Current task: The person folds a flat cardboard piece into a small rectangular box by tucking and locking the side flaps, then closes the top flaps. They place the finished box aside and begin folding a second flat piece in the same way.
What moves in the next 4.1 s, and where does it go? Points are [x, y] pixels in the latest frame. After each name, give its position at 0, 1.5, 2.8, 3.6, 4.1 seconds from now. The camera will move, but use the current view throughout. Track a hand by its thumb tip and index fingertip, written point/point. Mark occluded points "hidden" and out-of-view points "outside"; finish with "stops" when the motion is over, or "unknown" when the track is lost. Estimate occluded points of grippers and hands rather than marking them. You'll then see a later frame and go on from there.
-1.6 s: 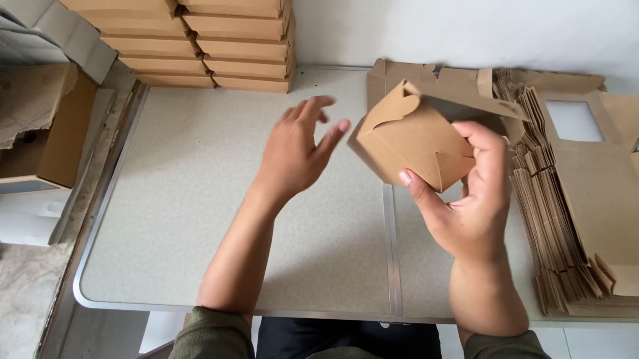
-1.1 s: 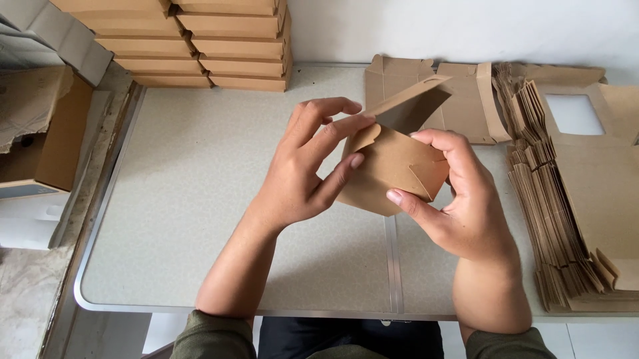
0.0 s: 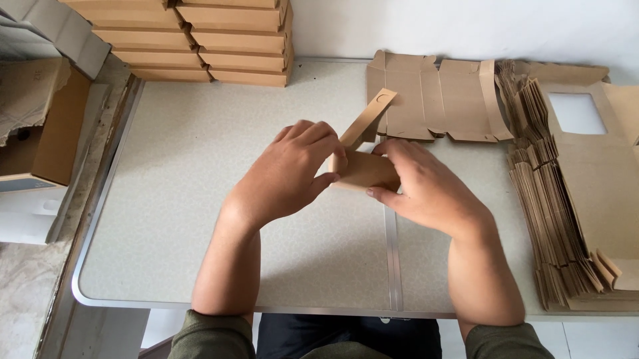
partly folded brown cardboard box: [364, 160] [367, 147] [378, 158] [379, 132] [390, 116]
left hand: [332, 179]/[338, 160] [339, 166]/[337, 144] [348, 164]/[356, 154] [364, 154]/[352, 146] [359, 149]/[358, 151]
right hand: [376, 192]/[375, 154] [366, 154]/[359, 152] [358, 165]/[361, 178] [374, 146]/[374, 167] [372, 160]/[365, 161]

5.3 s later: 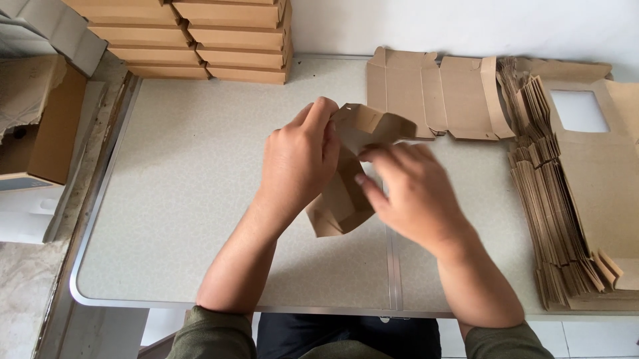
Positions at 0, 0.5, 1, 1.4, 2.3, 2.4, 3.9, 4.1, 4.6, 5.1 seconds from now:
partly folded brown cardboard box: [349, 170] [356, 180] [355, 188] [357, 199] [374, 197] [377, 196] [377, 190] [381, 191] [374, 172] [363, 183]
left hand: [326, 131]/[334, 118] [339, 135]/[355, 128] [359, 150]/[365, 145] [360, 154]/[359, 153] [365, 150]/[364, 150] [368, 151]/[364, 151] [369, 147]/[368, 146] [368, 145]/[368, 145] [360, 141]/[366, 141] [360, 136]/[357, 139]
right hand: [360, 176]/[360, 160] [393, 146]/[409, 118] [407, 137]/[403, 132] [400, 142]/[396, 132] [388, 146]/[388, 135] [387, 147]/[388, 133] [393, 143]/[394, 138] [386, 145]/[384, 138] [392, 139]/[403, 119] [371, 143]/[391, 124]

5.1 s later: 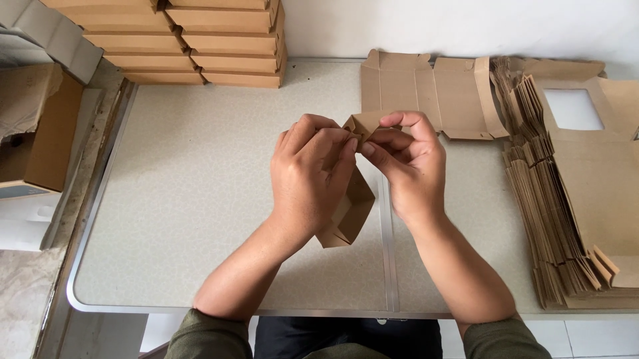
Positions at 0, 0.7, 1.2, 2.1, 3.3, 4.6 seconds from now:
partly folded brown cardboard box: [354, 184] [363, 179] [358, 184] [364, 118] [348, 143] [350, 160]
left hand: [350, 139]/[347, 141] [346, 142]/[342, 146] [344, 141]/[340, 140] [341, 152]/[336, 146] [314, 179]/[315, 175] [340, 193]/[310, 164]
right hand: [362, 145]/[381, 126] [363, 144]/[382, 127] [372, 147]/[385, 110] [431, 106]/[449, 81] [378, 186]/[380, 189] [351, 194]/[379, 184]

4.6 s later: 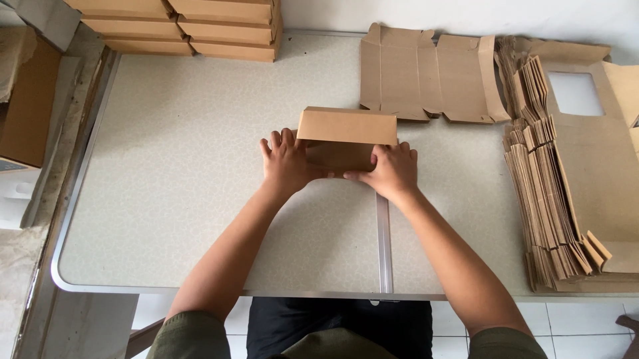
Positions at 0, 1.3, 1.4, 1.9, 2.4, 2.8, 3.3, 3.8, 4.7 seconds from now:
partly folded brown cardboard box: [346, 142] [344, 137] [344, 135] [345, 140] [341, 137] [342, 125] [333, 130] [341, 116] [371, 115]
left hand: [335, 176]/[305, 145] [331, 178]/[304, 128] [329, 178]/[305, 127] [313, 177]/[301, 129] [297, 173]/[296, 123] [298, 164]/[305, 116] [357, 183]/[354, 185] [338, 163]/[330, 169] [327, 168]/[333, 167]
right hand: [346, 177]/[375, 167] [358, 180]/[376, 157] [357, 179]/[374, 156] [376, 177]/[380, 158] [389, 181]/[381, 142] [378, 169]/[380, 122] [396, 152]/[373, 127] [379, 152]/[383, 154] [365, 176]/[358, 170]

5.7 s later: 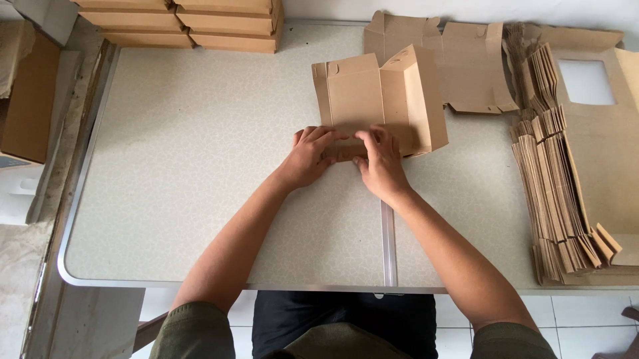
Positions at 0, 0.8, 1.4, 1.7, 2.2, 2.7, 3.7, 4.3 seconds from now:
partly folded brown cardboard box: [377, 103] [375, 99] [377, 100] [376, 100] [376, 99] [356, 102] [337, 114] [340, 117]
left hand: [332, 161]/[344, 137] [345, 169]/[346, 139] [346, 170]/[347, 137] [345, 169]/[349, 137] [337, 168]/[340, 132] [329, 163]/[337, 142] [335, 181]/[336, 160] [340, 167]/[332, 163]
right hand: [356, 160]/[357, 138] [335, 181]/[358, 148] [346, 177]/[380, 148] [342, 183]/[362, 158] [362, 165]/[350, 137] [380, 146]/[368, 148] [396, 128]/[391, 134] [354, 173]/[346, 163]

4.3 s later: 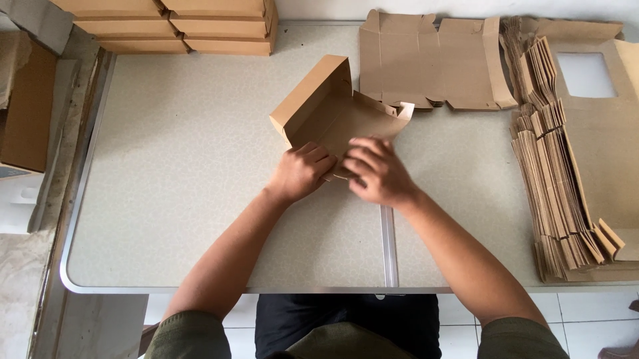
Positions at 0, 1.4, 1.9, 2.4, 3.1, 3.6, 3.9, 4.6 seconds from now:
partly folded brown cardboard box: [337, 118] [344, 121] [344, 121] [335, 121] [335, 118] [333, 120] [333, 125] [335, 136]
left hand: [338, 169]/[330, 165] [336, 169]/[327, 173] [342, 175]/[332, 168] [342, 178]/[333, 168] [341, 175]/[338, 170] [354, 182]/[349, 180] [355, 184]/[348, 184] [352, 194]/[350, 193]
right hand: [353, 174]/[345, 164] [348, 186]/[349, 166] [348, 208]/[352, 173] [353, 194]/[360, 167] [367, 185]/[375, 176] [362, 182]/[373, 177] [385, 142]/[391, 128] [395, 137]/[384, 117]

